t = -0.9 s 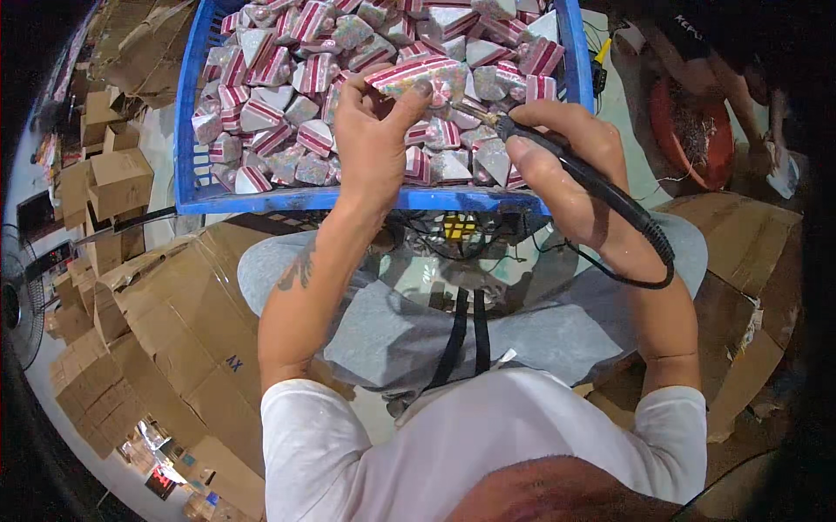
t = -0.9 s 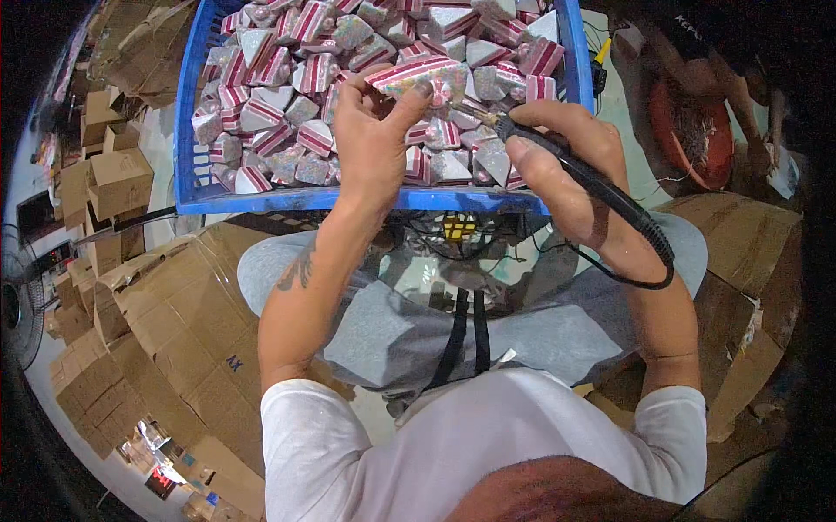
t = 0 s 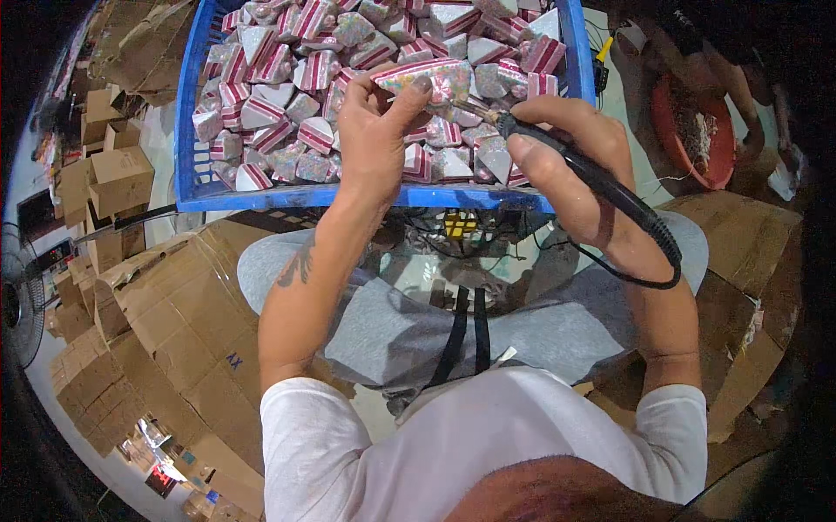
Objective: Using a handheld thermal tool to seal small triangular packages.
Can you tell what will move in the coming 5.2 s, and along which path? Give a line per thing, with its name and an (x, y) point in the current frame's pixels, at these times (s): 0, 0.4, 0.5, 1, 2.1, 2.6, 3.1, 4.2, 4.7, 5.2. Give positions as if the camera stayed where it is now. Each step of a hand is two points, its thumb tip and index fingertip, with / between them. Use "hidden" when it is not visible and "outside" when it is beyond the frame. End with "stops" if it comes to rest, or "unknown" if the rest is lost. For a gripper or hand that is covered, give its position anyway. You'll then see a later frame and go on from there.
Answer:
black corded soldering iron: (564, 154) (606, 136) (617, 118) (637, 96) (540, 72) (564, 50) (558, 131) (549, 145) (551, 145) (571, 142)
pink-striped triangular cake-slice package: (428, 80) (430, 84) (417, 83) (145, 450) hidden hidden hidden hidden hidden hidden
pink-striped triangular cake-slice package: hidden hidden hidden hidden (474, 92) (489, 114) (408, 85) stops
left hand: (422, 84)/(400, 71) (414, 79)/(402, 70) (392, 81)/(391, 73) (106, 305)/(70, 317) (454, 70)/(480, 73) (511, 135)/(507, 105) (392, 80)/(402, 57) (398, 84)/(392, 57) (403, 82)/(394, 53) (396, 87)/(396, 54)
right hand: (519, 151)/(521, 114) (568, 128)/(564, 95) (583, 105)/(571, 76) (626, 82)/(607, 57) (508, 49)/(525, 18) outside (523, 125)/(518, 88) (506, 147)/(507, 108) (505, 143)/(508, 108) (537, 142)/(526, 103)

